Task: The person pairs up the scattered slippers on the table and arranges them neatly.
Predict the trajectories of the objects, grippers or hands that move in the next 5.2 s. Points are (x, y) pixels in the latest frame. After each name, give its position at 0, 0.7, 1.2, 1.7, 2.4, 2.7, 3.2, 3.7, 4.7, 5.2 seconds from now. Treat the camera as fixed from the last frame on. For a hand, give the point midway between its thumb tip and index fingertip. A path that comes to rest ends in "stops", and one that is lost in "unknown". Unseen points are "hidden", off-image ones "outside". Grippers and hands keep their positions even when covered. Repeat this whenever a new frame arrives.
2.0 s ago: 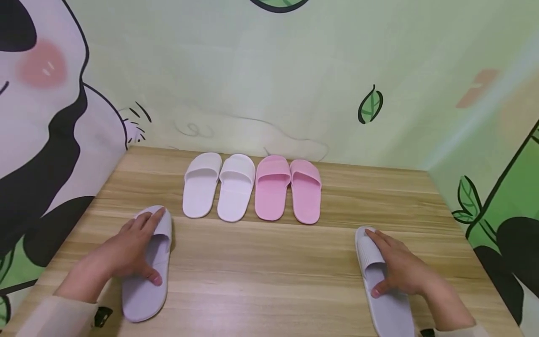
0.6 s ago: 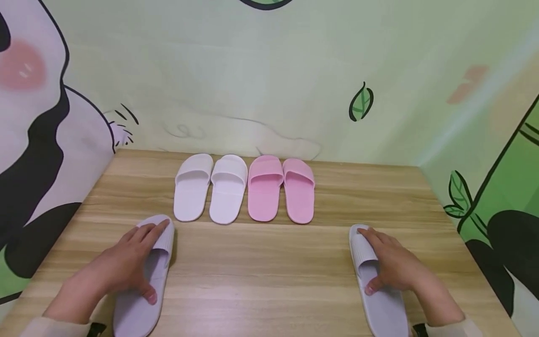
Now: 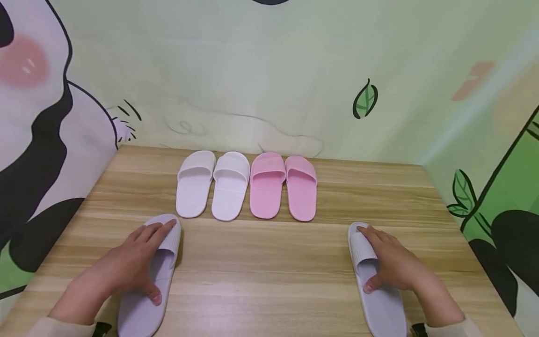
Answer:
gray slipper: (152, 276) (156, 279) (158, 280) (162, 280) (167, 281) (171, 282) (178, 283) (186, 283) (202, 284) (210, 285)
gray slipper: (376, 281) (372, 280) (370, 280) (367, 281) (361, 280) (360, 281) (357, 280) (354, 281) (347, 282) (344, 282)
left hand: (176, 252) (180, 255) (183, 256) (184, 258) (190, 259) (193, 259) (199, 260) (206, 260) (220, 261) (227, 261)
right hand: (349, 251) (345, 251) (343, 250) (341, 251) (336, 251) (334, 251) (331, 252) (328, 251) (323, 252) (320, 252)

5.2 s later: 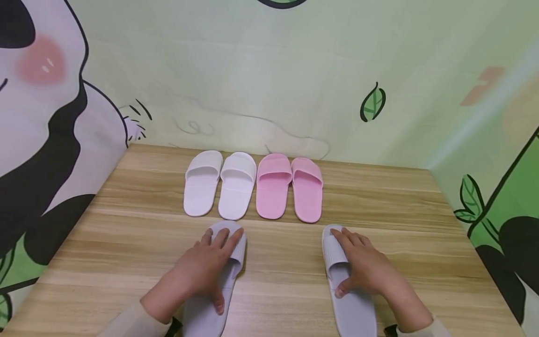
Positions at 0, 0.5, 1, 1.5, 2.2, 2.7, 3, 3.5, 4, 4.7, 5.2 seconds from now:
gray slipper: (216, 283) (224, 284) (231, 284) (240, 284) (251, 285) (259, 286) (263, 286) (266, 287) (266, 287) (265, 287) (272, 287)
gray slipper: (349, 284) (345, 283) (342, 284) (339, 284) (330, 285) (327, 285) stops
left hand: (233, 260) (239, 261) (248, 262) (255, 262) (265, 262) (274, 264) (279, 270) (281, 269) (276, 268) (280, 280) (285, 280)
right hand: (326, 253) (322, 253) (319, 253) (316, 253) (310, 253) (306, 254) (304, 253) (304, 253) (304, 257) (302, 274) (304, 275)

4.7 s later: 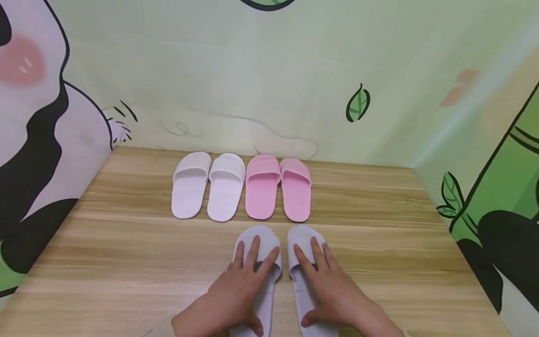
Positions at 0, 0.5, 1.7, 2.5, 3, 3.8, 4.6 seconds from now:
gray slipper: (254, 287) (262, 287) (296, 283) (320, 276) (328, 270) (332, 257) (335, 244)
gray slipper: (312, 285) (314, 284) (343, 281) (363, 276) (371, 271) (373, 260) (374, 247)
left hand: (270, 280) (274, 280) (306, 277) (328, 270) (335, 263) (339, 250) (341, 238)
right hand: (292, 273) (293, 274) (322, 269) (343, 263) (350, 258) (352, 246) (352, 234)

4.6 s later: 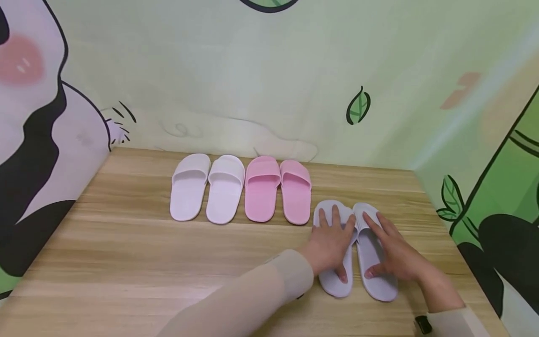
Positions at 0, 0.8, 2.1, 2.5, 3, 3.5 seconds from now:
gray slipper: (335, 247) (334, 233) (333, 219) (332, 213) (331, 207) (331, 204)
gray slipper: (374, 250) (373, 239) (369, 223) (366, 216) (365, 211) (364, 205)
left hand: (341, 241) (340, 228) (338, 213) (338, 207) (336, 202) (335, 199)
right hand: (353, 237) (352, 226) (349, 212) (348, 206) (346, 202) (346, 197)

